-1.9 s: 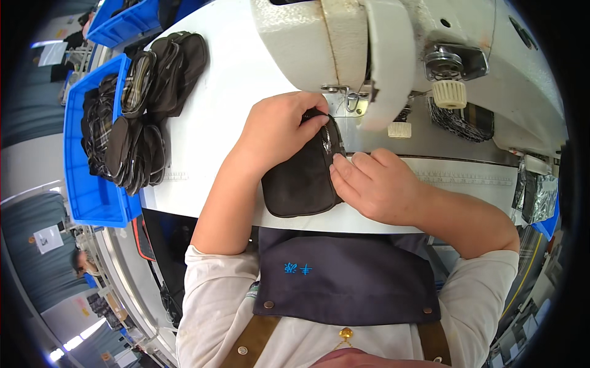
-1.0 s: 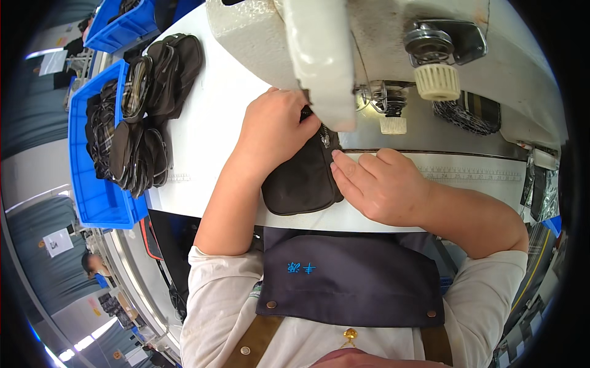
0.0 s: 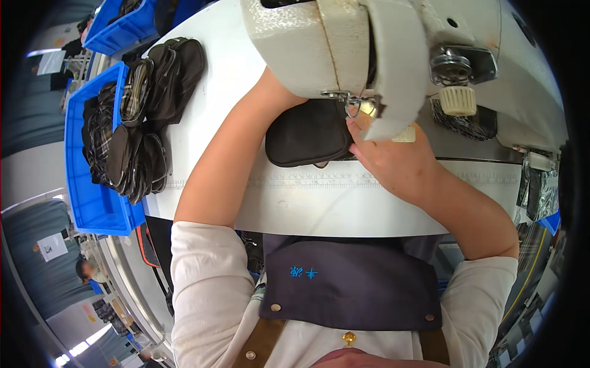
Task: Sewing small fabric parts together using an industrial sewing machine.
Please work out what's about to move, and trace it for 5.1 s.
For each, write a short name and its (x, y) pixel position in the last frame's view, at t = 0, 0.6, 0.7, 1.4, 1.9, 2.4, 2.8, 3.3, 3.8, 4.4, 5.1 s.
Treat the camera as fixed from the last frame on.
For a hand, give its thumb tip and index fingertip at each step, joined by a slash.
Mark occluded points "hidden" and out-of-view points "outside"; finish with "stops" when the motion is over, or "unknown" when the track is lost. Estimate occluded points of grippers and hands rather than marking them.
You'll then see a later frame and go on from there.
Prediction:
dark brown zippered fabric pouch: (310, 120) (308, 115) (308, 112) (305, 102) (307, 105) (306, 103) (307, 95) (306, 93) (307, 91) (302, 83) (304, 78)
left hand: (326, 73)/(329, 55) (330, 147)/(343, 120) (328, 144)/(338, 120) (329, 136)/(334, 112) (334, 141)/(341, 113) (332, 132)/(339, 114) (333, 122)/(337, 109) (331, 118)/(341, 109) (332, 120)/(340, 113) (333, 106)/(338, 98) (331, 111)/(330, 104)
right hand: (360, 149)/(351, 118) (357, 144)/(368, 136) (357, 145)/(368, 138) (360, 150)/(354, 130) (358, 153)/(354, 139) (359, 159)/(354, 140) (358, 154)/(353, 132) (355, 150)/(346, 129) (354, 150)/(347, 128) (350, 141)/(345, 113) (351, 136)/(351, 111)

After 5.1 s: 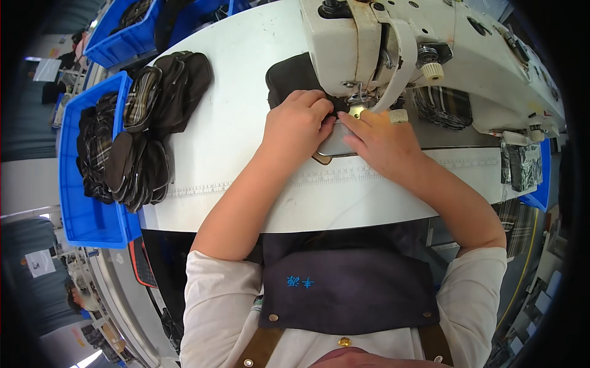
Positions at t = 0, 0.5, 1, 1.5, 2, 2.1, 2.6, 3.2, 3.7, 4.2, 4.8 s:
dark brown zippered fabric pouch: (305, 89) (303, 90) (302, 93) (299, 102) (299, 99) (300, 99) (300, 96) (298, 103) (299, 108) stops
left hand: (329, 118)/(328, 111) (331, 118)/(328, 111) (329, 122)/(333, 115) (323, 127)/(336, 116) (322, 132)/(339, 118) (323, 132)/(338, 122) (326, 128)/(339, 115) (327, 128)/(341, 114) (333, 137)/(337, 119) (322, 130)/(329, 118) (329, 132)/(340, 118)
right hand: (347, 138)/(346, 117) (349, 122)/(348, 116) (350, 139)/(352, 135) (353, 146)/(340, 128) (356, 145)/(346, 128) (357, 141)/(347, 122) (359, 138)/(347, 120) (361, 135)/(349, 117) (359, 130)/(350, 119) (360, 143)/(344, 125) (361, 146)/(348, 128)

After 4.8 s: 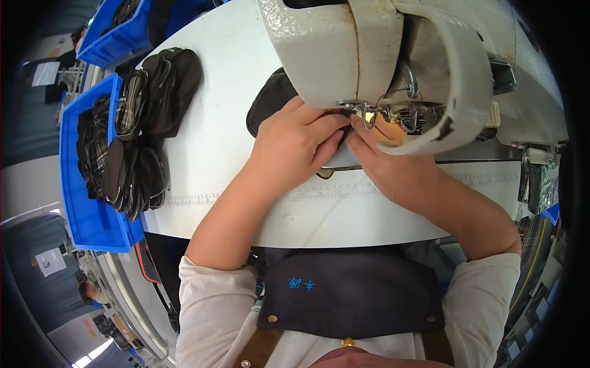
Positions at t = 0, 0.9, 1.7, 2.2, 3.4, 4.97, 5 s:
dark brown zippered fabric pouch: (297, 110) (302, 127) (302, 123) (303, 130) (304, 120) (306, 107) (308, 104)
left hand: (332, 138)/(346, 123) (340, 136)/(338, 112) (325, 154)/(344, 124) (335, 163)/(352, 139) (334, 155)/(347, 132) (347, 130)/(351, 104) (345, 129)/(349, 104)
right hand: (369, 152)/(354, 132) (377, 142)/(364, 124) (359, 183)/(349, 164) (367, 189)/(360, 168) (376, 176)/(358, 155) (364, 124)/(364, 113) (363, 124)/(363, 114)

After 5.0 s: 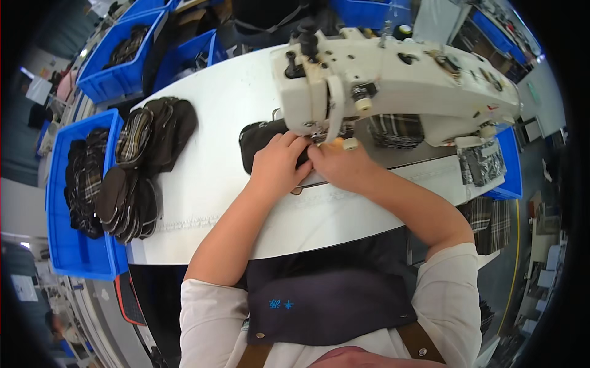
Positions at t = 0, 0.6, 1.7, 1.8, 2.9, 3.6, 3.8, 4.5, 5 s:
left hand: (306, 162)/(307, 143) (298, 157)/(302, 147) (303, 161)/(304, 142) (297, 161)/(302, 141) (301, 157)/(307, 149) (297, 167)/(307, 159) (294, 168)/(308, 158) (296, 157)/(302, 148) (297, 156)/(303, 148)
right hand: (320, 158)/(318, 150) (313, 157)/(309, 148) (318, 153)/(316, 148) (322, 159)/(323, 153) (321, 155)/(319, 151) (326, 191)/(315, 178) (326, 191)/(314, 177) (326, 180)/(308, 161) (325, 180)/(307, 158)

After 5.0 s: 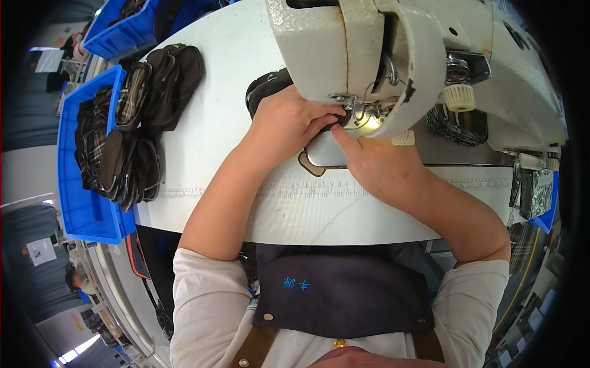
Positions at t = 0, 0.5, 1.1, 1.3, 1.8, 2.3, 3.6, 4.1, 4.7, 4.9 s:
dark brown zippered fabric pouch: (295, 102) (298, 99) (293, 100) (292, 102) (292, 109) (295, 136) (303, 144) (308, 149) stops
left hand: (328, 122)/(337, 112) (333, 119)/(337, 111) (331, 114)/(334, 107) (332, 113)/(335, 106) (332, 129)/(329, 110) (327, 144)/(334, 127) (327, 136)/(334, 114) (337, 140)/(339, 118) (334, 130)/(332, 116) (333, 132)/(335, 116)
right hand: (359, 156)/(340, 126) (357, 153)/(339, 126) (360, 148)/(349, 132) (363, 147)/(352, 132) (358, 142)/(349, 128) (359, 158)/(342, 139) (361, 158)/(352, 143) (367, 157)/(358, 146) (368, 159)/(354, 142) (366, 160)/(352, 143)

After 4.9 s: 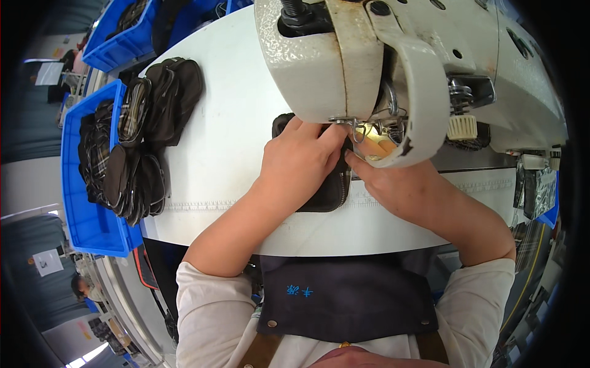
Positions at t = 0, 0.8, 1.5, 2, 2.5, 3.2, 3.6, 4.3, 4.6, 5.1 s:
dark brown zippered fabric pouch: (310, 162) (313, 162) (315, 158) (310, 158) (312, 159) (311, 140) (311, 139) (307, 131) stops
left hand: (335, 143)/(336, 127) (332, 148)/(341, 124) (347, 192)/(351, 135) (330, 175)/(340, 146) (337, 177)/(346, 155) (331, 164)/(344, 139) (327, 165)/(343, 145) (320, 143)/(328, 132) (315, 154)/(328, 146) (322, 151)/(328, 138)
right hand: (369, 170)/(355, 154) (375, 170)/(358, 155) (373, 164)/(359, 149) (363, 190)/(355, 178) (365, 200)/(360, 182) (364, 184)/(356, 166) (362, 184)/(356, 167) (364, 172)/(353, 151) (363, 173)/(356, 160) (357, 176)/(354, 166)

